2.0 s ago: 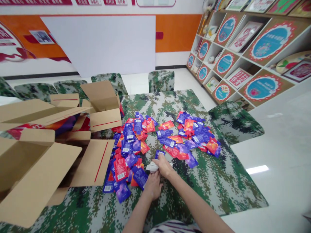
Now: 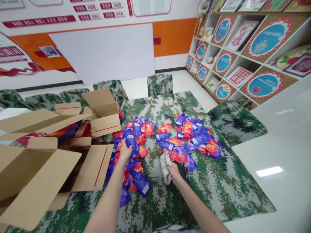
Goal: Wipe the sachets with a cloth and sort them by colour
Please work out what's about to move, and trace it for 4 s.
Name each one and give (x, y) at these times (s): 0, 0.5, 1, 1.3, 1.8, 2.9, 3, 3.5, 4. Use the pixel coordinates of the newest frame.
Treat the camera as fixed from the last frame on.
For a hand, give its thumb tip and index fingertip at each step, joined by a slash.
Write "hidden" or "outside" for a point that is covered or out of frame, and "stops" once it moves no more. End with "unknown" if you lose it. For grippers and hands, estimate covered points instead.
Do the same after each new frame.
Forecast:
white cloth: (166, 168) (167, 169) (171, 167) (175, 168) (175, 166) (150, 174) (150, 171) (150, 156) (148, 165)
purple sachet: (130, 141) (129, 134) stops
purple sachet: (166, 145) (166, 145) (169, 146) (166, 147) (156, 163) (156, 161) (155, 160) (155, 165) (152, 159)
left hand: (131, 145)/(127, 139) (130, 141)/(129, 136) (165, 150)/(170, 141) (165, 147)/(167, 144) (157, 162)/(156, 163) (159, 189)/(160, 176) (159, 189)/(160, 175) (159, 189)/(159, 173) (159, 189)/(158, 172)
right hand: (166, 167)/(164, 162) (167, 167)/(165, 164) (171, 166)/(170, 161) (174, 166)/(173, 162) (174, 164)/(174, 160) (152, 172)/(151, 169) (153, 168)/(152, 166) (155, 156)/(151, 152) (152, 162)/(148, 158)

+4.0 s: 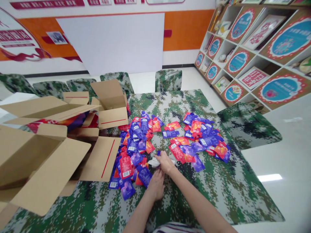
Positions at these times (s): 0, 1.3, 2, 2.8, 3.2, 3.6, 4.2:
white cloth: (155, 162) (169, 164) (166, 161) (163, 157) (159, 165) (160, 150) (159, 159)
purple sachet: (159, 156) (162, 165) (166, 170) (164, 163) (165, 154) (165, 160) (163, 155)
left hand: (166, 186)/(165, 170) (166, 168)/(164, 159) (164, 177)/(164, 164) (167, 184)/(169, 168) stops
right hand: (159, 159)/(156, 155) (168, 164)/(166, 160) (173, 168)/(169, 155) (167, 159)/(164, 153) (163, 161)/(161, 157) (167, 150)/(161, 145) (163, 156)/(160, 152)

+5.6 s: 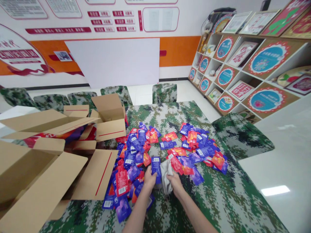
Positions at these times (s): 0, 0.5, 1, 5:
purple sachet: (156, 169) (147, 132) (146, 132) (147, 135)
red sachet: (175, 164) (175, 164) (175, 164) (164, 173)
left hand: (156, 172)/(156, 165) (146, 136)/(145, 131) (147, 138)/(147, 133) (165, 194)/(163, 173)

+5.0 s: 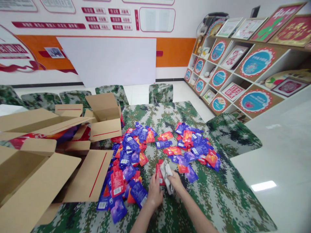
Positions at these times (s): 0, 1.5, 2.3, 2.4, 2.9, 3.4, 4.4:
white cloth: (167, 176) (152, 177) (153, 178) (153, 175) (155, 155) (163, 174) (171, 174)
red sachet: (160, 173) (157, 163) (157, 164) (157, 162) (158, 169) (154, 167) (149, 145)
left hand: (160, 193)/(158, 173) (163, 197)/(163, 179) (163, 196)/(163, 179) (163, 196)/(163, 179) (162, 198)/(163, 177) (159, 175)/(155, 168) (154, 153)/(154, 142)
right hand: (168, 175)/(165, 168) (155, 171)/(155, 169) (156, 174)/(153, 171) (156, 173)/(153, 170) (161, 157)/(157, 151) (163, 173)/(161, 167) (171, 173)/(170, 168)

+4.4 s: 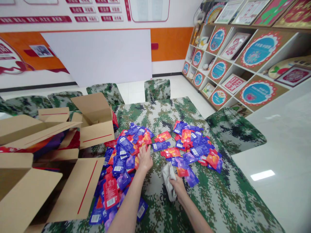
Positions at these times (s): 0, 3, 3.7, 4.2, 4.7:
purple sachet: (161, 146) (159, 168) (160, 175) (156, 172) (157, 176)
left hand: (150, 157)/(150, 145) (160, 211)/(163, 190) (159, 197)/(157, 177) (157, 181)/(157, 176) (157, 185)/(152, 172)

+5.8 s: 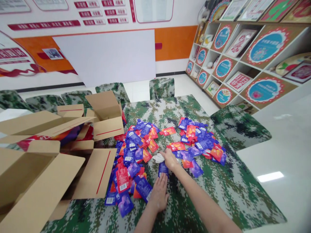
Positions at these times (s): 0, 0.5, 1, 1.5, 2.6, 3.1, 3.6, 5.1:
white cloth: (159, 158) (158, 169) (166, 154) (169, 176) (173, 169) (184, 171) (188, 170) hidden
purple sachet: (163, 169) (162, 160) (163, 166) (161, 165) (144, 133) stops
red sachet: (176, 146) (176, 146) (176, 146) (176, 146) (176, 146) (179, 145) (172, 147) (165, 167)
left hand: (168, 195)/(168, 176) (169, 195)/(167, 177) (167, 196)/(168, 176) (161, 175)/(160, 167) (146, 142)/(146, 135) (176, 148)/(175, 141) (171, 150)/(169, 148) (168, 195)/(169, 176)
right hand: (165, 156)/(161, 153) (163, 167)/(159, 162) (170, 160)/(164, 153) (169, 175)/(166, 172) (172, 168)/(171, 165) (183, 169)/(181, 165) (187, 168)/(185, 165) unknown

